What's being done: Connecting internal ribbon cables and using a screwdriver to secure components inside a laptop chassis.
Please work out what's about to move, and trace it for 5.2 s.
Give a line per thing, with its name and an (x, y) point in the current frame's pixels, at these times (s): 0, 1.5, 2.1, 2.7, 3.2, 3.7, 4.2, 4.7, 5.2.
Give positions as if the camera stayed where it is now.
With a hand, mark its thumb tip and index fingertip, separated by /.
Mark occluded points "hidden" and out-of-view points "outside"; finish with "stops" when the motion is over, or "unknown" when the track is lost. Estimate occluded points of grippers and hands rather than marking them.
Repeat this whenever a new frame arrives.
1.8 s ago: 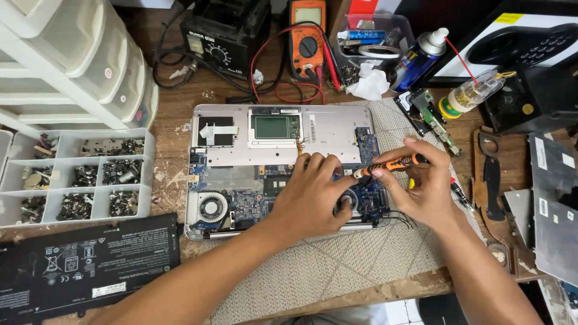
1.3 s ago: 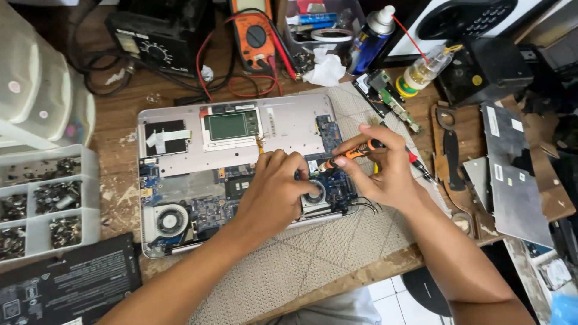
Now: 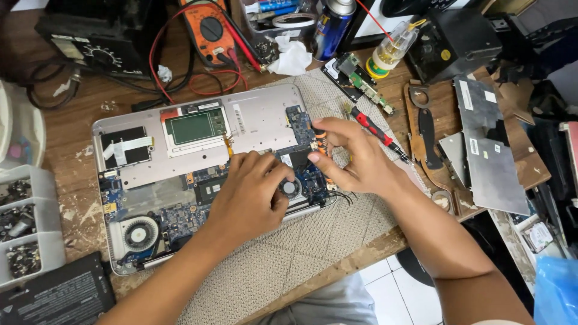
orange and black screwdriver: (322, 149) (335, 152) stops
left hand: (274, 193)/(289, 183) (293, 198)/(297, 181) (300, 190)/(295, 193) (302, 198)/(293, 201) (303, 199)/(290, 207) (303, 263)/(303, 246) (292, 261)/(289, 247) (281, 277)/(285, 257) (301, 271)/(279, 241)
right hand: (317, 154)/(318, 125) (376, 139)/(391, 135) (342, 147)/(345, 141) (297, 196)/(309, 191) (299, 205)/(306, 199) (288, 260)/(288, 273) (271, 261)/(274, 258) (274, 265)/(269, 256) (297, 263)/(271, 231)

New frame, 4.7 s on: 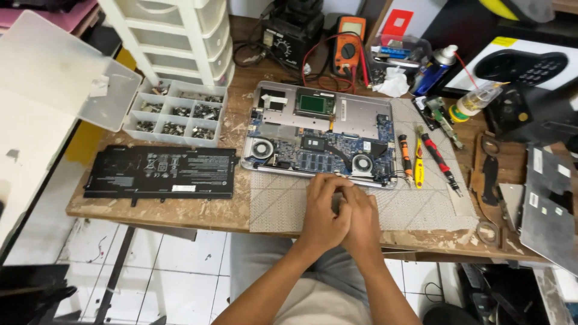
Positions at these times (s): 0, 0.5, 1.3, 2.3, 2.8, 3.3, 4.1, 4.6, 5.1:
small black ribbon cable: (291, 79) (291, 79) (291, 79) (292, 68) (352, 92) (382, 130) (384, 130) (379, 129) (376, 135)
left hand: (343, 203)/(353, 187) (360, 201)/(351, 179) (360, 140)/(356, 124) (293, 106)/(284, 93) (338, 127)/(335, 127) (347, 147)/(346, 146) (347, 151)/(347, 149) (339, 146)/(340, 142) (339, 147)/(341, 143)
right hand: (338, 198)/(337, 190) (358, 197)/(345, 174) (325, 169)/(329, 137) (300, 77)/(295, 76) (352, 100)/(352, 91) (373, 134)/(377, 130) (379, 136)/(381, 134) (376, 133)/(377, 131) (371, 140)/(372, 135)

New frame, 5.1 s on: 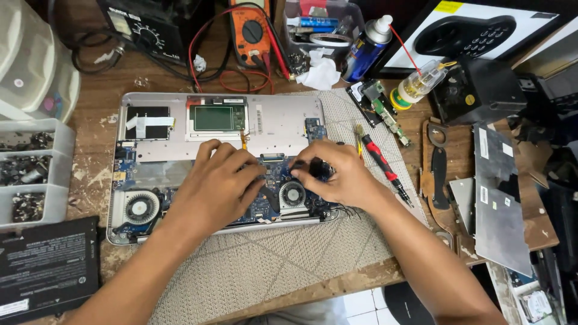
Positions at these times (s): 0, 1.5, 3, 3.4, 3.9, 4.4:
small black ribbon cable: (302, 166) (315, 218) (317, 212) (295, 209) (298, 206) (280, 212)
left hand: (258, 183)/(260, 177) (272, 200)/(273, 194) (267, 205)/(271, 203) (265, 219)/(272, 218) stops
right hand: (296, 172)/(296, 168) (304, 212)/(302, 212) (311, 208)/(312, 210) (291, 205)/(294, 205) (301, 205)/(303, 204) (283, 210)/(286, 209)

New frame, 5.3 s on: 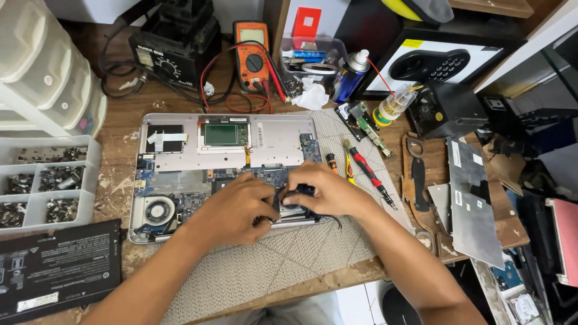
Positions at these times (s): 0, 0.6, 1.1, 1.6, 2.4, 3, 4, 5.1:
small black ribbon cable: (279, 204) (283, 199) (283, 193) (293, 195) (291, 215) (291, 191) (280, 194) (280, 197)
left hand: (267, 219)/(273, 220) (267, 217)/(273, 219) (267, 218)/(272, 219) (266, 215)/(273, 217) (267, 216)/(274, 218) (266, 215)/(272, 215) (263, 209)/(269, 208) (263, 208)/(271, 207)
right hand: (284, 202)/(287, 201) (288, 201)/(291, 201) (289, 196)/(292, 197) (300, 196)/(298, 196) (297, 209)/(297, 210) (292, 196)/(294, 197) (286, 193)/(289, 194) (287, 199)/(287, 201)

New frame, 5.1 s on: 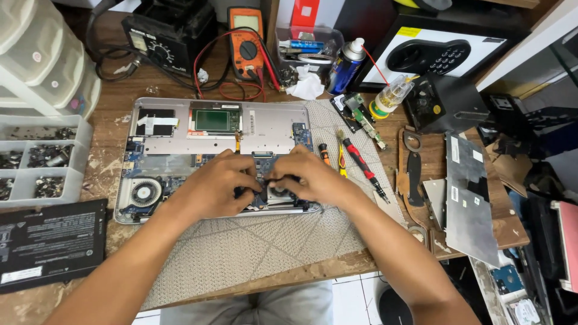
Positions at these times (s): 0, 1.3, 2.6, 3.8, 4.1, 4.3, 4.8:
small black ribbon cable: (267, 183) (288, 170) (285, 177) (268, 191) (286, 174) (296, 184) (272, 197)
left hand: (250, 194)/(258, 193) (248, 189)/(251, 187) (249, 182)/(253, 183) (255, 192)/(258, 195) stops
right hand: (274, 185)/(274, 187) (294, 176)/(301, 176) (287, 181)/(290, 183) (275, 195)/(276, 195) (287, 179)/(284, 179) (293, 191)/(292, 191) (278, 202)/(283, 202)

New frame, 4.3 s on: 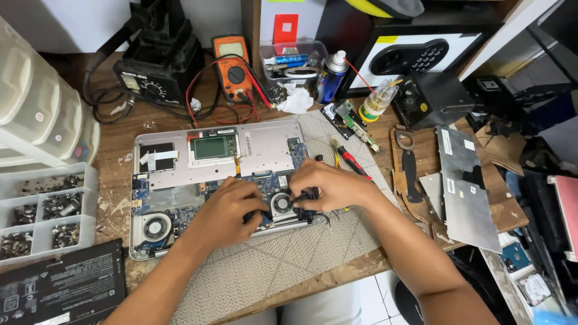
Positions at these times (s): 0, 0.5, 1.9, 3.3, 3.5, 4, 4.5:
small black ribbon cable: (296, 200) (275, 215) (266, 211) (274, 195) (288, 192) (272, 201) (290, 193)
right hand: (295, 206)/(293, 207) (282, 219)/(286, 220) (278, 215)/(280, 217) (277, 201)/(284, 199) (289, 199)/(292, 197) (278, 203)/(278, 206) (295, 198)/(279, 198)

